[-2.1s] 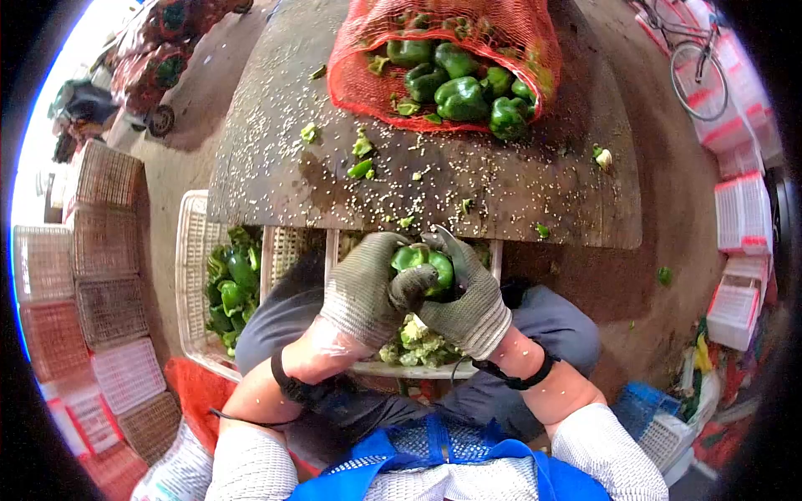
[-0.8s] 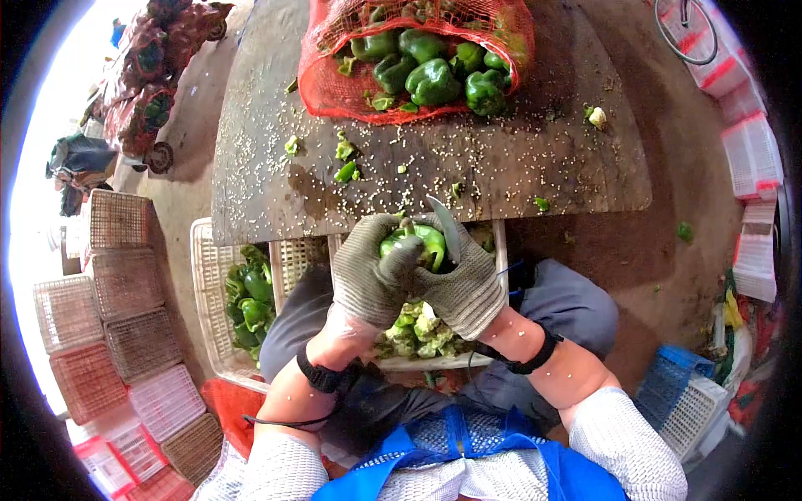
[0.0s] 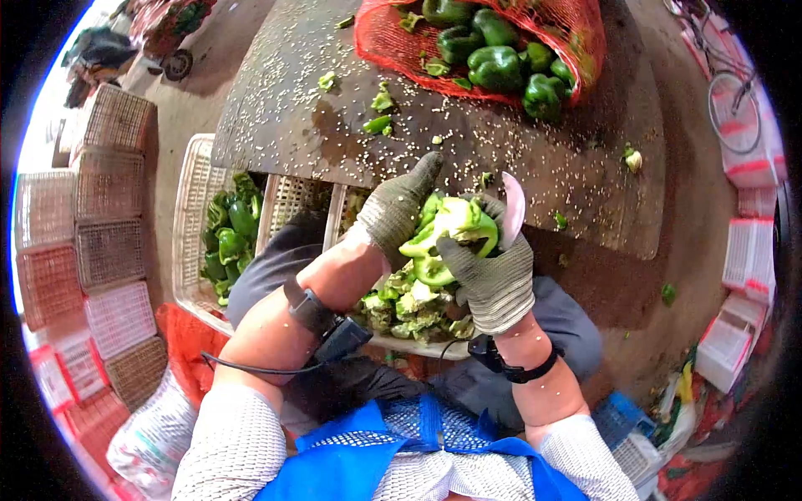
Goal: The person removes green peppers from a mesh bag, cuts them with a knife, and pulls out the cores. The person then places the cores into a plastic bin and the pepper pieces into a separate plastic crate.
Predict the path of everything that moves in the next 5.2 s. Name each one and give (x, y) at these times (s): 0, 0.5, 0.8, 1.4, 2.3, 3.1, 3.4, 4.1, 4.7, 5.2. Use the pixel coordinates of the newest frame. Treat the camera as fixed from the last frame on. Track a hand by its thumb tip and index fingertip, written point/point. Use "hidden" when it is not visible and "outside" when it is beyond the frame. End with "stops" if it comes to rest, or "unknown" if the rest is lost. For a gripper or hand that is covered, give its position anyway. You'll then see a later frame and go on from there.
curved knife: (513, 210) (479, 226) (460, 235) (485, 259) (483, 246) (485, 243) (510, 299) (605, 252) (556, 202) (553, 207)
green bell pepper: (451, 234) (435, 231) (435, 217) (459, 261) (423, 278) (452, 264) (195, 238) hidden hidden hidden
green bell pepper: (496, 69) (496, 69) (496, 69) (496, 69) (496, 69) (496, 69) (496, 69) (496, 69) (502, 53) (414, 110)
left hand: (423, 150)/(445, 172) (451, 250)/(439, 238) (453, 234)/(450, 221) (460, 283)/(474, 255) (375, 341)/(400, 307) (429, 279)/(433, 249) (196, 260)/(203, 247) (514, 358)/(514, 347) (526, 89)/(524, 63) (430, 92)/(439, 79)
right hand: (438, 247)/(494, 179) (422, 251)/(460, 202) (422, 253)/(456, 196) (437, 291)/(457, 231) (426, 306)/(443, 237) (406, 311)/(440, 229) (425, 353)/(453, 249) (544, 307)/(532, 262) (535, 244)/(528, 222) (520, 251)/(516, 233)

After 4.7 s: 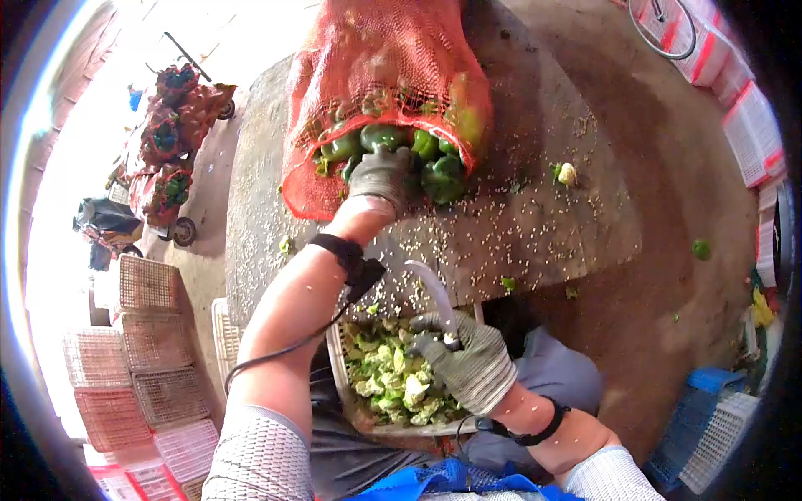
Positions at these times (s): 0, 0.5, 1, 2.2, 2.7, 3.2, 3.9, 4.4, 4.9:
curved knife: (437, 298) (425, 309) (360, 344) (384, 348) (377, 366) (391, 347) (372, 346) (364, 370) (358, 391)
green bell pepper: (391, 163) (317, 270) (337, 339) (361, 340) (369, 363) (374, 365) (361, 374) (338, 378) (342, 380)
left hand: (418, 187)/(408, 163) (297, 272)/(317, 245) (358, 372)/(304, 312) (377, 376)/(350, 318) (368, 400)/(369, 345) (350, 392)/(359, 355) (230, 378)/(219, 362) (322, 380)/(344, 386) (344, 413)/(359, 384)
right hand: (419, 343)/(419, 324) (406, 354)/(404, 340) (360, 379)/(353, 364) (353, 385)/(365, 323) (362, 395)/(373, 336) (372, 393)/(371, 354) (356, 400)/(356, 365) (328, 401)/(322, 365) (346, 409)/(337, 363)

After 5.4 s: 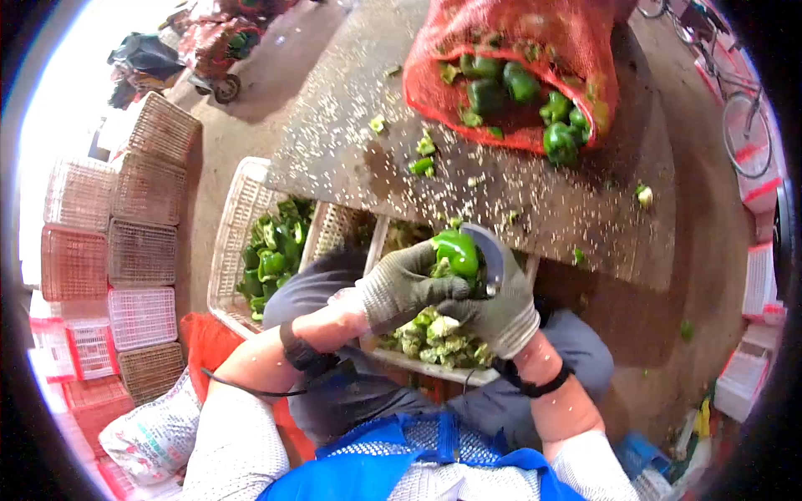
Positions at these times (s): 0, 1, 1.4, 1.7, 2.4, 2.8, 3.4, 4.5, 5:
curved knife: (490, 257) (504, 251) (492, 260) (475, 285) (522, 249) (513, 243) (521, 239) (529, 268) (547, 242)
green bell pepper: (456, 257) (479, 266) (470, 275) (457, 300) (471, 291) (470, 276) (478, 274) hidden hidden
left hand: (461, 289)/(469, 258) (486, 300)/(493, 275) (478, 305)/(481, 292) (460, 333)/(457, 319) (437, 317)/(457, 291) (432, 245)/(450, 246) (426, 240)/(427, 244) (341, 199)/(338, 179) (557, 95)/(542, 78)
right hand: (433, 310)/(471, 229) (459, 311)/(476, 236) (449, 328)/(468, 243) (438, 337)/(447, 265) (464, 319)/(470, 263) (457, 296)/(471, 250) (468, 289)/(476, 250) (490, 306)/(481, 291) (530, 266)/(532, 225)

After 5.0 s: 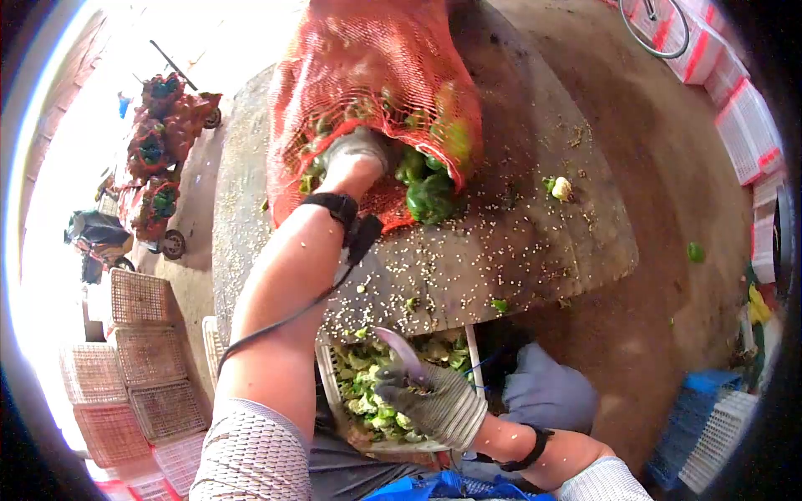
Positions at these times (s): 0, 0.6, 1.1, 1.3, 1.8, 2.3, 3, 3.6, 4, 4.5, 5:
curved knife: (405, 356) (398, 354) (377, 378) (369, 372) (339, 378) (355, 376) (383, 396) (388, 362) (395, 362) (338, 402) (326, 438)
green bell pepper: (365, 174) (364, 194) (331, 371) (333, 366) (274, 346) (302, 375) (358, 397) (330, 394) (237, 375) (243, 434) (254, 443)
left hand: (401, 149)/(385, 136) (371, 202)/(356, 175) (363, 417)/(302, 361) (367, 400)/(312, 360) (265, 368)/(238, 330) (281, 396)/(293, 335) (365, 432)/(362, 386) (284, 431)/(316, 387) (223, 398)/(251, 359) (228, 465)/(238, 427) (273, 476)/(247, 437)
right hand: (385, 391)/(384, 344) (380, 393)/(382, 380) (365, 408)/(359, 379) (364, 402)/(360, 383) (325, 394)/(325, 389) (324, 406)/(335, 372) (360, 427)/(354, 382) (363, 426)/(354, 389) (356, 416)/(361, 366) (325, 443)/(325, 419) (311, 479)/(312, 421)

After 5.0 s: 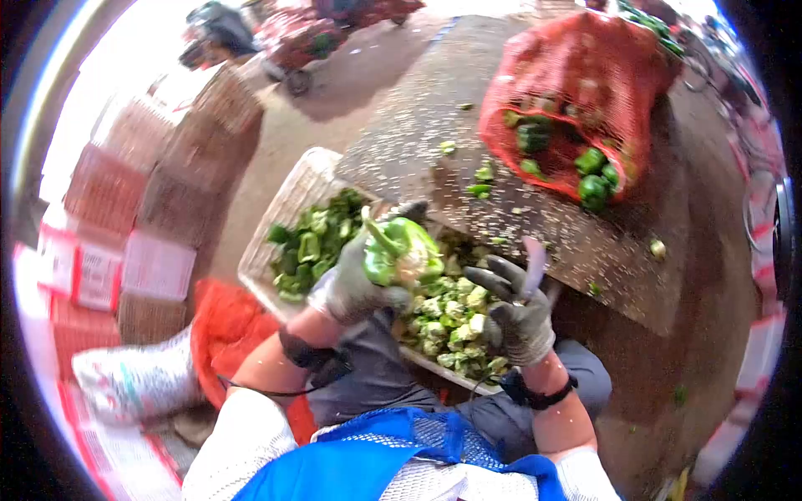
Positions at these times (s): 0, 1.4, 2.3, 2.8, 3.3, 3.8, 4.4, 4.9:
curved knife: (533, 268) (565, 252) (537, 262) (540, 255) (531, 254) (520, 254) (590, 263) (588, 255)
green bell pepper: (401, 253) (536, 264) (519, 273) (516, 273) (549, 257) (455, 243) hidden hidden
left hand: (416, 292)/(415, 239) (527, 311)/(532, 256) (499, 303)/(509, 276) (492, 324)/(509, 308) (500, 269)/(492, 226) (416, 259)/(409, 231) (462, 205)/(465, 180) (565, 131)/(570, 118)
right hand: (498, 300)/(492, 261) (537, 275)/(526, 260) (491, 302)/(516, 255) (497, 292)/(520, 243) (563, 255)/(542, 241) (508, 268)/(475, 257) (571, 276)/(550, 263) (576, 257)/(569, 248)

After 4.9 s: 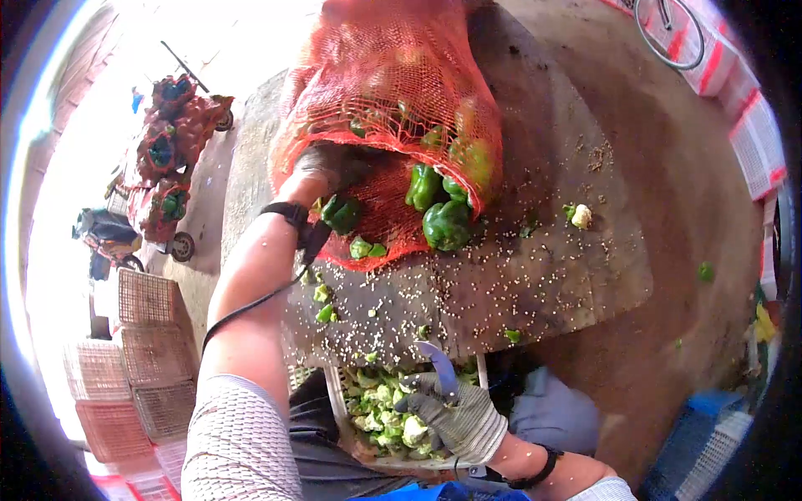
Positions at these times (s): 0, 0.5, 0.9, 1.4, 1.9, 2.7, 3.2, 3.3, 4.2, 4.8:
curved knife: (441, 368) (395, 374) (366, 414) (369, 408) (372, 401) (399, 416) (385, 423) (383, 424) (362, 434) (371, 417)
green bell pepper: (337, 175) (334, 171) (294, 404) (287, 416) (302, 402) (345, 426) (350, 442) (350, 448) (337, 434) (364, 431)
left hand: (370, 174)/(369, 149) (344, 182)/(336, 166) (330, 440)/(268, 369) (320, 435)/(251, 391) (285, 401)/(308, 369) (331, 449)/(350, 394) (181, 393)/(213, 370) (181, 401)/(202, 384) (341, 449)/(358, 430) (384, 460)/(387, 416)
right hand: (411, 400)/(412, 372) (373, 404)/(377, 355) (355, 437)/(348, 403) (333, 420)/(331, 411) (343, 429)/(349, 383) (369, 455)/(369, 410) (357, 464)/(367, 404) (355, 470)/(368, 409) (351, 450)/(339, 413) (356, 458)/(356, 398)

